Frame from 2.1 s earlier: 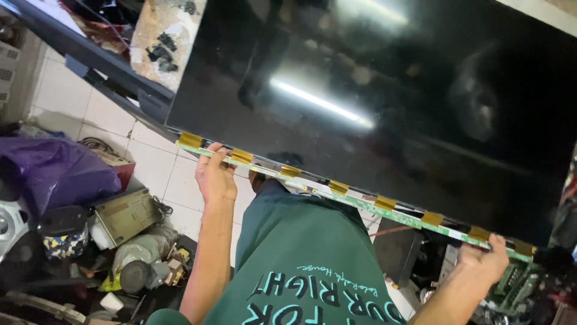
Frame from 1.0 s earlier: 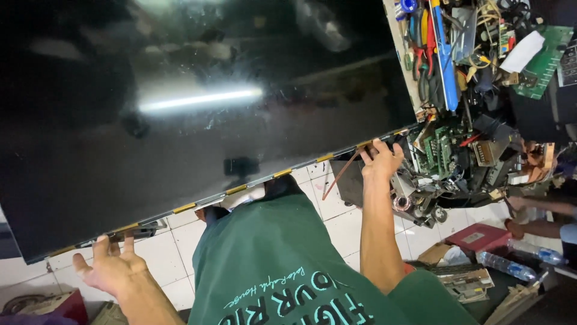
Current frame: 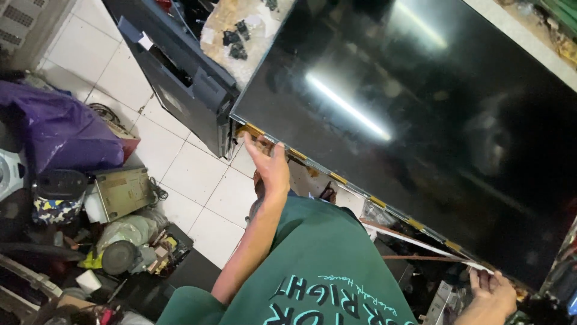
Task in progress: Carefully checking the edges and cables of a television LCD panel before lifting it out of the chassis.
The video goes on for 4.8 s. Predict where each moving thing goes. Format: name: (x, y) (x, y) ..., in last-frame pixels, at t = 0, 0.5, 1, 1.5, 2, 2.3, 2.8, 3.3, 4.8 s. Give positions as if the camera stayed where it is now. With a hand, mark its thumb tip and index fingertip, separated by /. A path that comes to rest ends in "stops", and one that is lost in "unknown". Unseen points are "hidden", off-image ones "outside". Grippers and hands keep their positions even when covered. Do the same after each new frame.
long green circuit board strip with gold ribbon cables: (356, 193) (356, 193) (359, 195) (359, 194) (357, 191) (358, 193) (354, 190) (356, 197) (368, 208)
left hand: (278, 145)/(247, 134) (275, 144)/(246, 133) (278, 143)/(247, 130) (280, 144)/(249, 127) (279, 144)/(245, 127) (283, 131)/(248, 123) (252, 139)/(246, 133) (280, 151)/(279, 148) (282, 138)/(278, 143)
right hand: (496, 276)/(498, 270) (501, 274)/(500, 273) (497, 271)/(504, 275) (502, 278)/(502, 277) (504, 274)/(504, 278) (505, 276)/(505, 272) (500, 264)/(499, 264) (500, 273)/(498, 268) (504, 280)/(504, 274)

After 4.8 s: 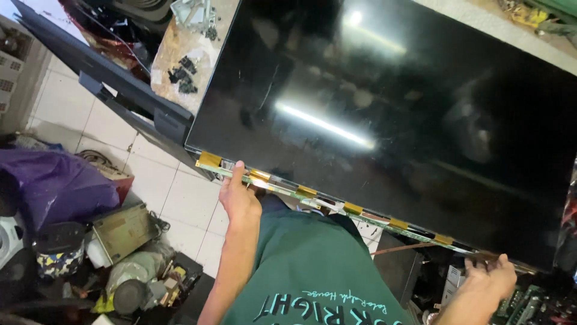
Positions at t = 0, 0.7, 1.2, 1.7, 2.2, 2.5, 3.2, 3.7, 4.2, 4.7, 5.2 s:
long green circuit board strip with gold ribbon cables: (344, 213) (343, 212) (356, 218) (361, 220) (365, 220) (367, 217) (442, 237) hidden hidden hidden hidden
left hand: (240, 163)/(238, 168) (240, 161)/(238, 170) (239, 166)/(240, 172) (240, 167)/(233, 169) (237, 169)/(242, 169) (228, 168)/(238, 172) (561, 269)/(555, 266) (536, 274)/(540, 265) (546, 277)/(544, 267) (535, 252)/(548, 243) (525, 254)/(545, 241)
right hand: (500, 261)/(499, 254) (490, 256)/(490, 252) (479, 254)/(483, 257) (484, 258)/(488, 255) (488, 256)/(487, 253) (489, 257)/(488, 253) (478, 260)/(482, 251) (481, 262)/(482, 250) (486, 263)/(483, 251) (479, 263)/(474, 249) (491, 268)/(479, 249)

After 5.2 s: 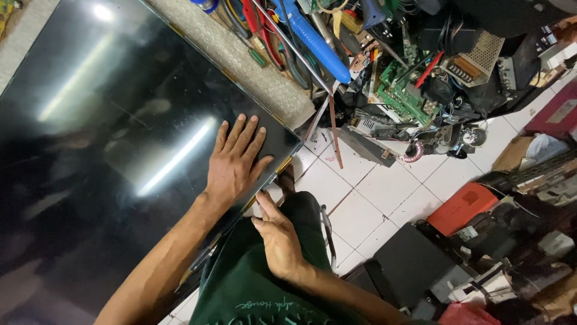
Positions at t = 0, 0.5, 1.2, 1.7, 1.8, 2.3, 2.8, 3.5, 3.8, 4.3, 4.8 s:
left hand: (273, 157)/(265, 128) (273, 157)/(267, 129) (260, 142)/(259, 124) (241, 217)/(237, 189) (239, 222)/(233, 194) (234, 229)/(231, 205) (249, 219)/(241, 201) (294, 164)/(291, 145) (292, 158)/(291, 141) (234, 236)/(230, 226) (171, 324)/(180, 317)
right hand: (258, 221)/(259, 194) (258, 222)/(259, 194) (260, 225)/(258, 195) (257, 227)/(260, 192) (256, 227)/(260, 192) (247, 232)/(257, 195) (322, 156)/(316, 144) (302, 137)/(295, 141) (304, 135)/(298, 141) (302, 132)/(297, 124) (292, 170)/(288, 171)

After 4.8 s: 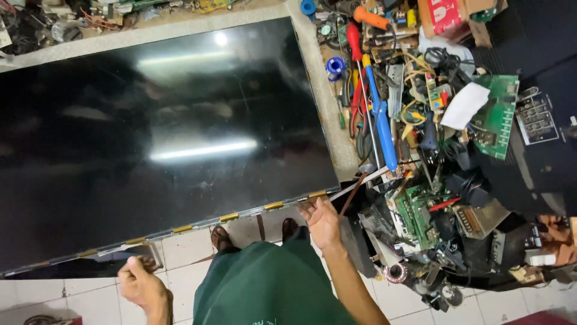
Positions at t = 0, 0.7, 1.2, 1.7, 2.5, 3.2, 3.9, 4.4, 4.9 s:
left hand: (132, 259)/(142, 260) (249, 74)/(244, 60) (257, 32)/(261, 31) (270, 20)/(265, 22) (271, 16)/(264, 16) (272, 14)/(265, 17) (274, 28)/(269, 26) (273, 29)/(271, 23) (272, 27)/(270, 18)
right hand: (318, 200)/(314, 199) (326, 198)/(326, 192) (333, 209)/(333, 204) (361, 187)/(354, 186) (300, 23)/(296, 25) (297, 28)/(291, 26) (294, 22)/(292, 25) (296, 26)/(292, 26) (297, 27)/(292, 24)

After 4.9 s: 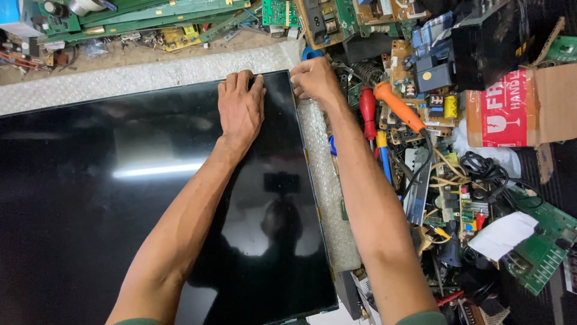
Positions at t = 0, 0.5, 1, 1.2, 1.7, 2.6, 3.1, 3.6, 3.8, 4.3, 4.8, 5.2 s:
left hand: (262, 88)/(260, 76) (262, 91)/(260, 77) (263, 94)/(263, 82) (264, 89)/(258, 72) (265, 69)/(263, 79) (286, 66)/(267, 76) (289, 64)/(268, 72) (290, 65)/(281, 78) (288, 67)/(278, 76) (280, 70)/(278, 76) (192, 121)/(181, 97) (36, 199)/(9, 180)
right hand: (297, 82)/(290, 76) (298, 78)/(289, 76) (297, 82)/(290, 75) (298, 84)/(289, 76) (298, 84)/(286, 73) (304, 90)/(290, 75) (298, 86)/(292, 71) (295, 83)/(290, 69) (297, 86)/(290, 71) (300, 84)/(290, 76) (299, 83)/(295, 71) (235, 113)/(251, 89)

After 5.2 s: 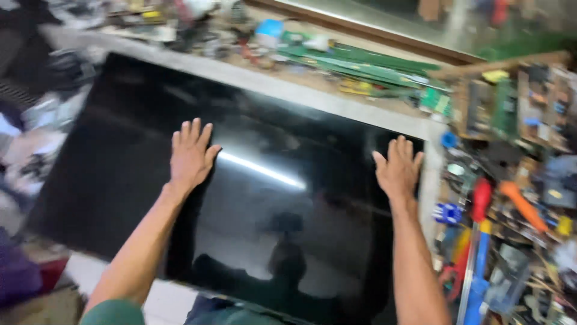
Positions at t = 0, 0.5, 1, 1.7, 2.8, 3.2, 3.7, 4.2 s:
left hand: (220, 147)/(211, 127) (108, 127)/(96, 111) (111, 110)/(115, 110) (55, 160)/(66, 160) (34, 165)/(50, 158) outside/(7, 203) (17, 232)/(28, 216) (10, 227)/(25, 225)
right hand: (376, 154)/(393, 143) (226, 127)/(247, 107) (88, 133)/(87, 117) (59, 148)/(56, 146) (82, 125)/(88, 100) (86, 141)/(96, 112) (65, 184)/(86, 153) (60, 183)/(83, 152)

